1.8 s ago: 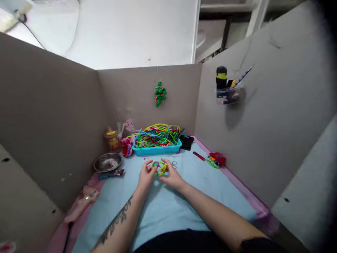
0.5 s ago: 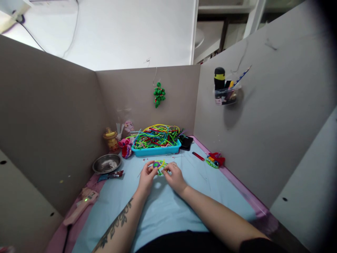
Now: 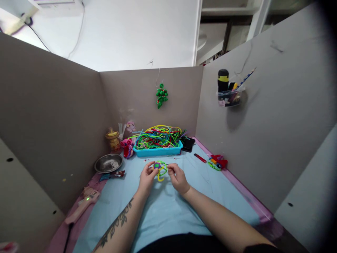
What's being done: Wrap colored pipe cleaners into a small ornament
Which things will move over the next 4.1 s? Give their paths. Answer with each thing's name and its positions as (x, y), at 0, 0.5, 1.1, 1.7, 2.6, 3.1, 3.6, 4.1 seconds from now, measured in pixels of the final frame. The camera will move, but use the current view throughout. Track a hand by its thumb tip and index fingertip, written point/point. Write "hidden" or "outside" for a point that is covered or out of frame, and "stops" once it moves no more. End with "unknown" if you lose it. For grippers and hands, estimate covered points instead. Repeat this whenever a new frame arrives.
left hand: (158, 169)/(155, 162) (161, 171)/(159, 164) (162, 173)/(160, 165) (161, 171)/(158, 165) (162, 173)/(161, 166) (160, 171)/(160, 167) (158, 169)/(157, 165) (162, 173)/(158, 163)

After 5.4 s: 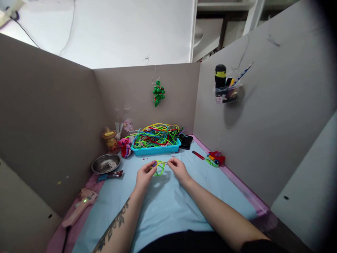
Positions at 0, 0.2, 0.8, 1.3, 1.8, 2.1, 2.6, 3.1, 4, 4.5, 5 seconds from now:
right hand: (168, 162)/(169, 164) (167, 166)/(166, 164) (168, 164)/(165, 164) (166, 166)/(169, 165) (163, 168)/(164, 168) (160, 173)/(161, 165) (160, 171)/(161, 165) (160, 178)/(158, 180) (164, 169)/(165, 170) (164, 168)/(162, 169) (162, 169)/(161, 169)

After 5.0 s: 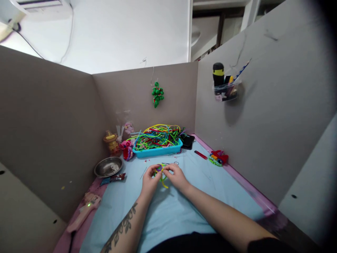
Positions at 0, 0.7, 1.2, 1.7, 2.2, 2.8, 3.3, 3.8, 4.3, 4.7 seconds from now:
green, yellow and purple pipe cleaner ornament: (162, 171) (164, 173) (161, 171) (165, 178) (164, 177) (163, 166) (163, 167) (164, 166) (165, 166) (161, 174)
left hand: (162, 172)/(160, 167) (162, 172)/(161, 167) (157, 169)/(157, 166) (164, 175)/(163, 173) (162, 173)/(161, 171) (162, 174)/(161, 169) (161, 173)/(158, 165) (165, 173)/(157, 165) (155, 167)/(151, 163) (153, 167)/(157, 166)
right hand: (164, 171)/(163, 172) (165, 169)/(164, 172) (161, 179)/(158, 175) (167, 166)/(167, 168) (164, 171)/(165, 172) (166, 166)/(168, 168) (167, 165)/(167, 168) (168, 165)/(168, 165) (168, 165)/(169, 166) (164, 178)/(163, 177)

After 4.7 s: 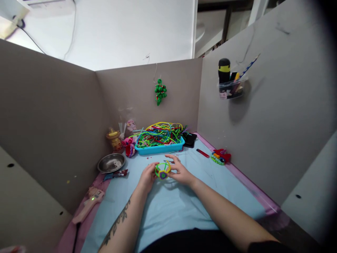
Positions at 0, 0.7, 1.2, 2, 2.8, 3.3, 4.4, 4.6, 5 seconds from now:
green, yellow and purple pipe cleaner ornament: (163, 171) (164, 180) (166, 188) (163, 167) (162, 168) (162, 169) (163, 167) stops
left hand: (155, 164)/(158, 163) (159, 168)/(163, 165) (166, 176)/(166, 165) (164, 168)/(161, 161) (164, 169)/(162, 165) stops
right hand: (166, 175)/(165, 174) (168, 180)/(166, 179) (169, 186)/(168, 185) (166, 166)/(167, 168) (170, 165)/(167, 165) (168, 167)/(169, 168) (164, 174)/(164, 162) (162, 175)/(163, 160) (166, 169)/(165, 161)

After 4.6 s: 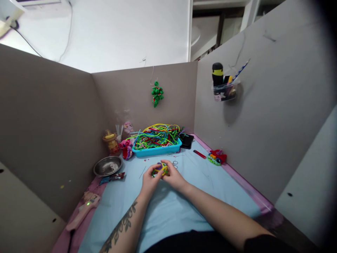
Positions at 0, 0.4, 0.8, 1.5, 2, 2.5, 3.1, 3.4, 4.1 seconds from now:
green, yellow and purple pipe cleaner ornament: (161, 169) (162, 168) (158, 167) (162, 169) (162, 172) (163, 172) (163, 175) (162, 170) (162, 170)
right hand: (160, 177)/(162, 162) (164, 171)/(163, 163) (161, 180)/(158, 183) (165, 169)/(163, 171) (164, 169)/(165, 172) (165, 170)/(165, 173) (166, 167)/(166, 168) stops

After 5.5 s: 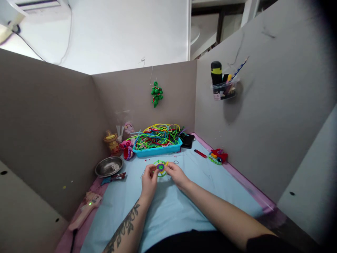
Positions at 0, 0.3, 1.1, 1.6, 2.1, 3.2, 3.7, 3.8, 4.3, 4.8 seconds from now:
left hand: (159, 169)/(156, 167) (159, 169)/(157, 162) (162, 170)/(160, 164) (163, 172)/(161, 165) (162, 170)/(162, 165) (164, 172)/(164, 167) (163, 171)/(163, 167) (163, 172)/(163, 167) (164, 172)/(161, 167) (163, 172)/(160, 167)
right hand: (164, 165)/(166, 171) (165, 165)/(167, 171) (169, 165)/(168, 164) (165, 170)/(163, 169) (164, 169)/(165, 171) (166, 172)/(166, 172) (164, 171)/(164, 172) (163, 172)/(163, 173) (167, 168)/(166, 171) (167, 167)/(165, 163)

